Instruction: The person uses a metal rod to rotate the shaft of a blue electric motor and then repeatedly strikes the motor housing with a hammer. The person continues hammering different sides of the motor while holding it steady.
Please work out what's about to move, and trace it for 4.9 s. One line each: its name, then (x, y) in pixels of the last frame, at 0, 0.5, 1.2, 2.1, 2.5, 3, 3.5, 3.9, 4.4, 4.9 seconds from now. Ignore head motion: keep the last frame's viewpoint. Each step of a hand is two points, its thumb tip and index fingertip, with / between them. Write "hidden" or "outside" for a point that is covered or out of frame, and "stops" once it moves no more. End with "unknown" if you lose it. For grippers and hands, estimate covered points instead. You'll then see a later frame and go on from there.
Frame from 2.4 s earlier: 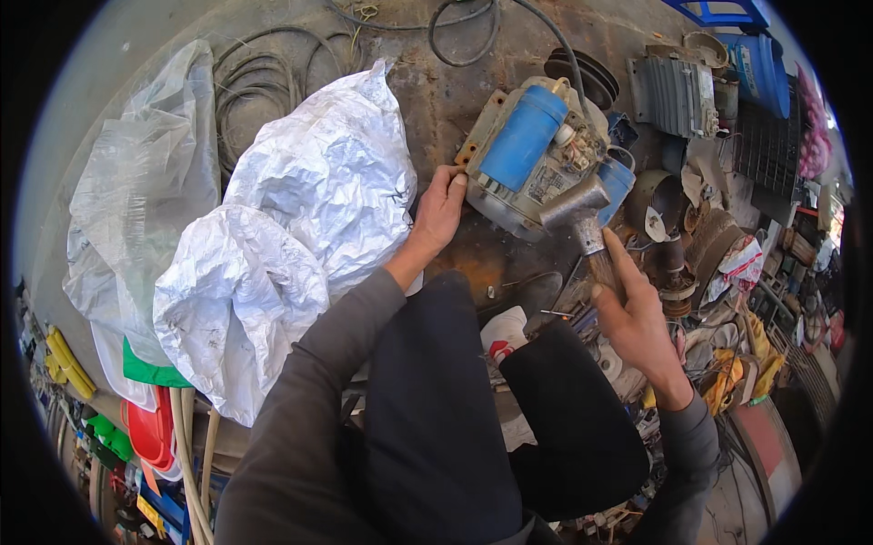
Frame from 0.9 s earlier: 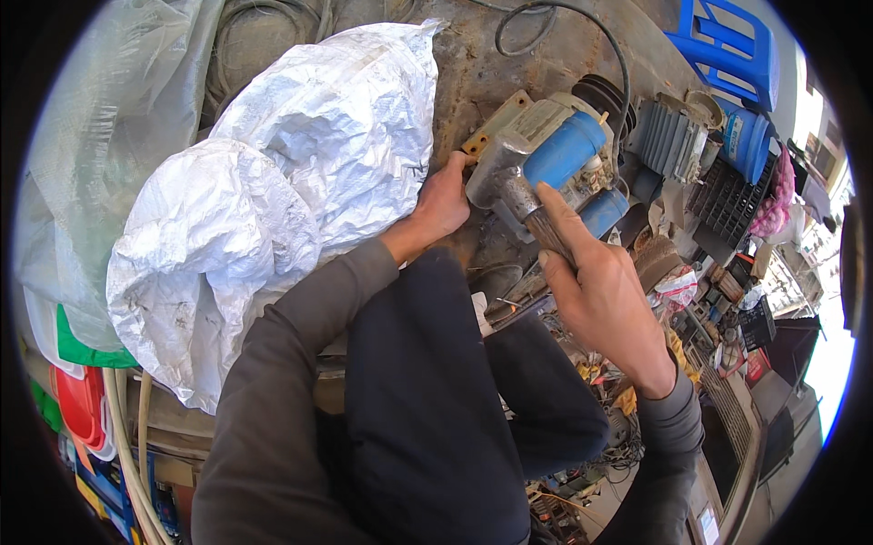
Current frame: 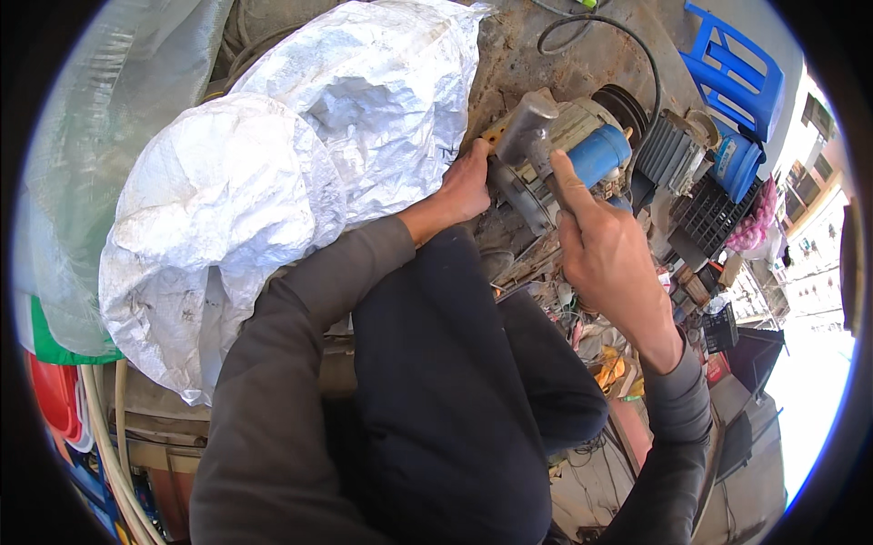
steel hammer with wooden handle: (537, 147) (523, 158) (517, 186) (595, 287) (591, 261) (617, 251) (584, 257) (589, 256) (601, 283) (587, 190)
electric motor with blue capacitors: (569, 159) (566, 154) (561, 160) (554, 168) (553, 168) (547, 166) (548, 170) (544, 168) (536, 169) (498, 152)
left hand: (482, 183)/(486, 151) (481, 190)/(487, 157) (490, 186)/(489, 159) (500, 186)/(477, 166) (504, 192)/(471, 167) (503, 195)/(466, 172) (503, 198)/(469, 172) (499, 198)/(464, 170) (488, 180)/(471, 160) (458, 122)/(470, 128)
right hand: (568, 216)/(561, 156) (563, 231)/(551, 171) (557, 242)/(542, 183) (589, 319)/(600, 302) (598, 290)/(610, 252) (604, 288)/(617, 251) (592, 288)/(604, 252) (590, 292)/(600, 257) (590, 298)/(584, 290) (573, 200)/(564, 196)

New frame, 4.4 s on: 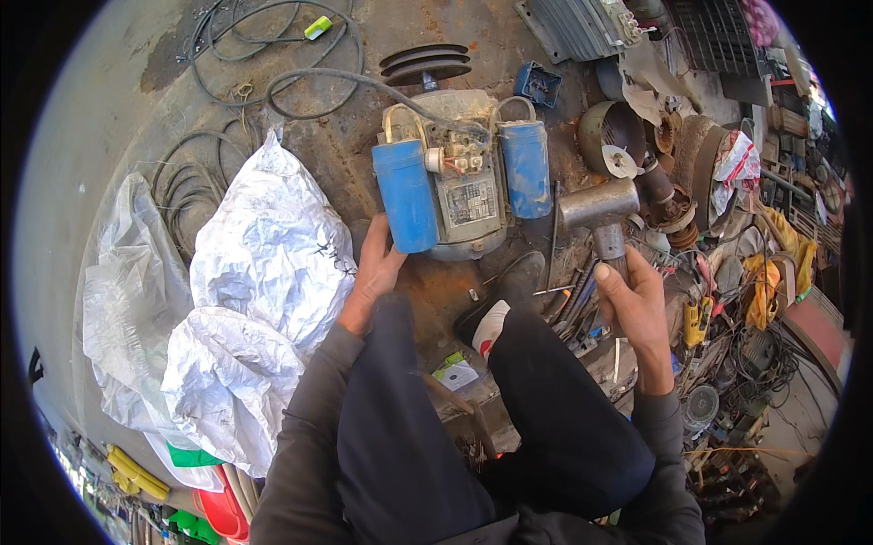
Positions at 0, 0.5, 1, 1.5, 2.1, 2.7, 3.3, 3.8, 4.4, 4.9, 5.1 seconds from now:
steel hammer with wooden handle: (607, 232) (534, 140) (533, 91) (572, 146) (542, 158) (536, 151) (530, 147) (497, 146) (512, 138) (487, 159) (508, 144)
electric motor with blue capacitors: (457, 174) (435, 183) (441, 139) (446, 88) (391, 81) (384, 80) (383, 87) (377, 85) (382, 85) stops
left hand: (406, 228)/(400, 217) (371, 197)/(388, 190) (378, 130)/(392, 126) (390, 136)/(390, 123) (344, 143)/(352, 131) (345, 148)/(345, 129) (341, 145)/(338, 122) (329, 144)/(334, 122) (335, 141)/(336, 118) stops
right hand: (598, 262)/(596, 253) (524, 165)/(518, 167) (520, 135)/(510, 132) (552, 181)/(550, 169) (562, 182)/(554, 163) (562, 174)/(555, 154) (539, 168)/(531, 156) (514, 165)/(501, 156) (515, 162)/(502, 154) (505, 171)/(493, 161) (512, 163)/(504, 152)

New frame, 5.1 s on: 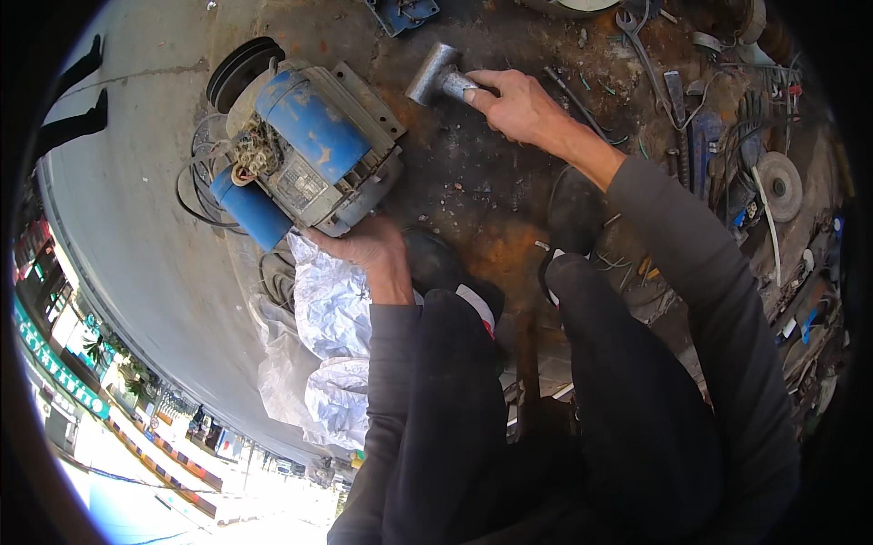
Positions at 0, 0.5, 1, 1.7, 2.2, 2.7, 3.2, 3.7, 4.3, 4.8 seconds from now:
steel hammer with wooden handle: (449, 82) (435, 126) (450, 97) (467, 152) (475, 122) (432, 155) (464, 176) (295, 205) (294, 219) (328, 212)
electric motor with blue capacitors: (308, 149) (308, 152) (306, 155) (312, 151) (320, 147) (318, 150) (332, 140) (337, 125) stops
left hand: (303, 234)/(311, 189) (305, 213)/(317, 167) (305, 215)/(318, 170) (312, 217)/(319, 170) (320, 215)/(320, 172) (314, 216)/(314, 173) (321, 221)/(326, 174) (332, 204)/(337, 171) (345, 192)/(348, 167) (348, 192)/(352, 169)
right hand: (465, 101)/(461, 88) (463, 130)/(455, 115) (466, 114)/(463, 102) (494, 166)/(487, 134) (499, 149)/(496, 108) (465, 163)/(462, 121) (488, 208)/(479, 163) (345, 262)/(299, 181) (329, 260)/(283, 202) (374, 258)/(327, 197)

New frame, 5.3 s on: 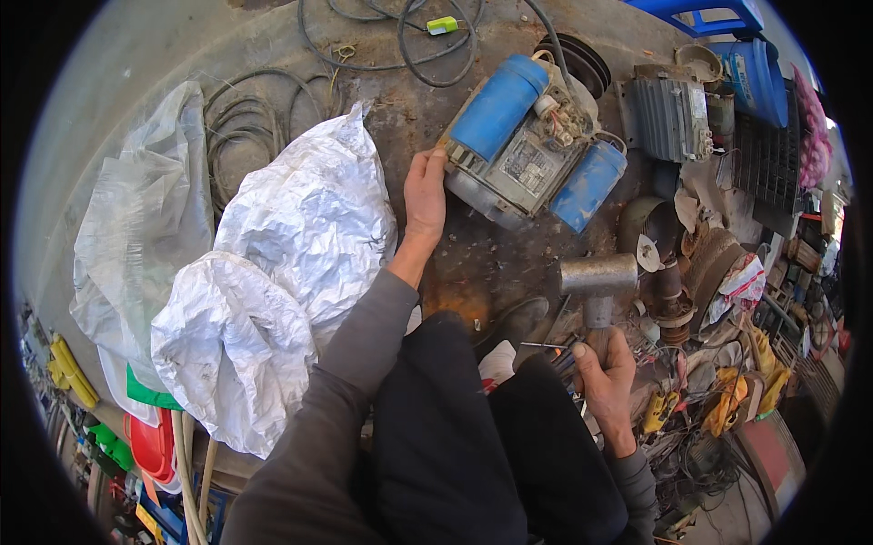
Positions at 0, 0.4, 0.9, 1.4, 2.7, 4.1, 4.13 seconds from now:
steel hammer with wooden handle: (597, 300) (591, 289) (465, 160) (424, 134) (423, 179) (420, 152) (424, 159)
electric motor with blue capacitors: (527, 143) (520, 145) (538, 151) stops
left hand: (435, 151)/(447, 154) (434, 159)/(446, 167) (455, 171)/(464, 178) (468, 180)/(473, 186) (474, 175)/(477, 178) (476, 186)/(478, 187) (475, 185)/(477, 186)
right hand: (577, 344)/(582, 332) (569, 333)/(571, 325) (518, 237)/(505, 159) (467, 192)/(449, 134) (466, 213)/(445, 155) (468, 233)/(442, 166) (472, 234)/(446, 169)

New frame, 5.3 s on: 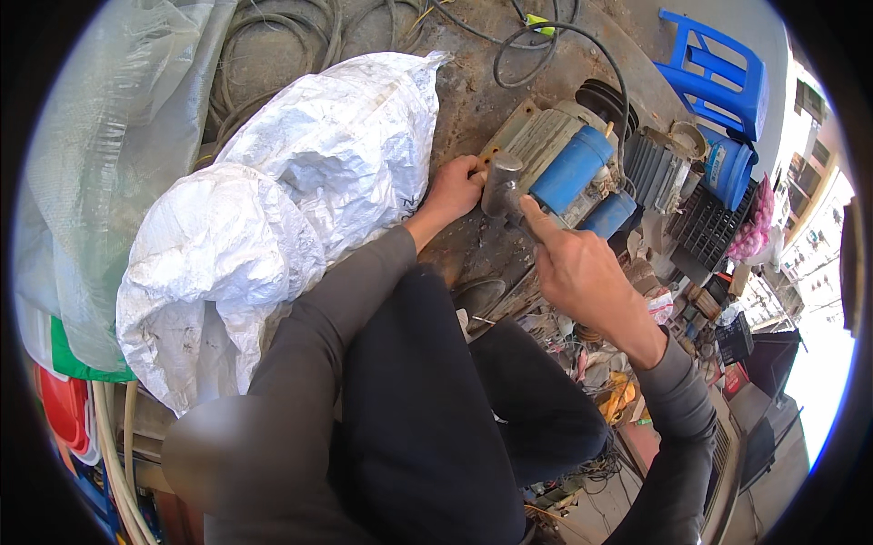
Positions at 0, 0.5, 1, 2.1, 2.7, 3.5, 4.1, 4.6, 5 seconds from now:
steel hammer with wooden handle: (510, 195) (684, 272) (552, 293) (587, 248) (581, 252) (581, 244) (571, 247) (541, 240) (529, 216)
electric motor with blue capacitors: (555, 165) (551, 170) (534, 161) (507, 123) (507, 120) (510, 124) (502, 118) (516, 131) (510, 121)
left hand: (486, 172)/(484, 170) (477, 172)/(475, 172) (471, 163)/(474, 155) (468, 159)/(458, 130) (471, 157)/(456, 127) (476, 154)/(460, 129) (468, 148)/(451, 116) (480, 162)/(472, 134) (471, 156)/(461, 124)
right hand: (547, 252)/(536, 196) (648, 320)/(666, 285) (544, 310)/(538, 310) (580, 264)/(573, 254) (578, 266)/(573, 258) (570, 260)/(562, 258) (570, 262)/(559, 257) (540, 255)/(530, 250) (535, 229)/(525, 222)

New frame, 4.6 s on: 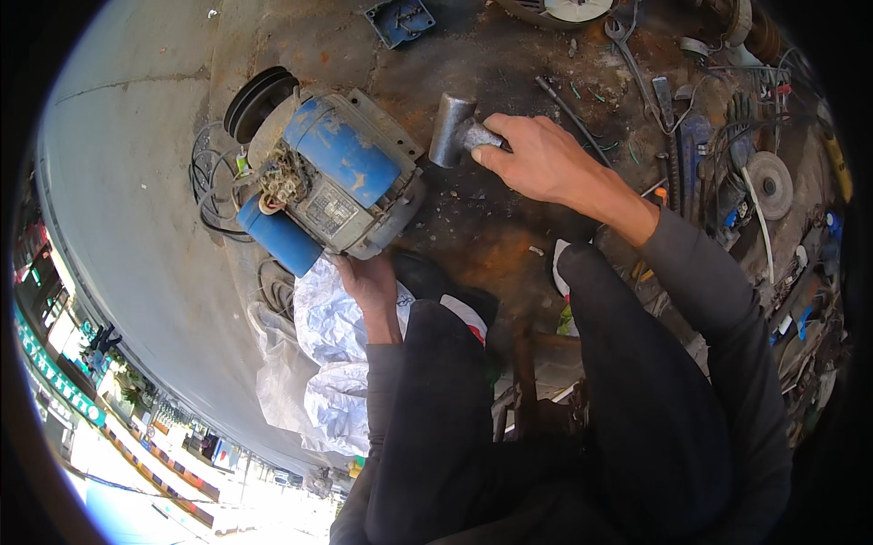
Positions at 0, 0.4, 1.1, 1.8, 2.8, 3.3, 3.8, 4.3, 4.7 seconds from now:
steel hammer with wooden handle: (469, 135) (441, 138) (464, 85) (486, 157) (310, 234) (359, 235) (532, 182) (465, 150) (466, 137)
electric motor with blue capacitors: (331, 173) (327, 173) (327, 175) (333, 179) (351, 160) (359, 157) (367, 153) (351, 172) (347, 175)
left hand: (330, 258)/(338, 218) (331, 256)/(335, 221) (328, 259)/(335, 223) (337, 257)/(343, 223) (370, 227)/(371, 203) (376, 228)/(374, 205) (366, 236)/(368, 213) (345, 249)/(351, 218) (344, 250)/(348, 219)
right hand: (483, 152)/(496, 142) (458, 135)/(470, 124) (469, 123)/(477, 113) (502, 172)/(508, 159) (347, 296)/(323, 219) (388, 279)/(364, 212) (546, 208)/(555, 189) (490, 163)/(486, 125) (489, 156)/(485, 120)

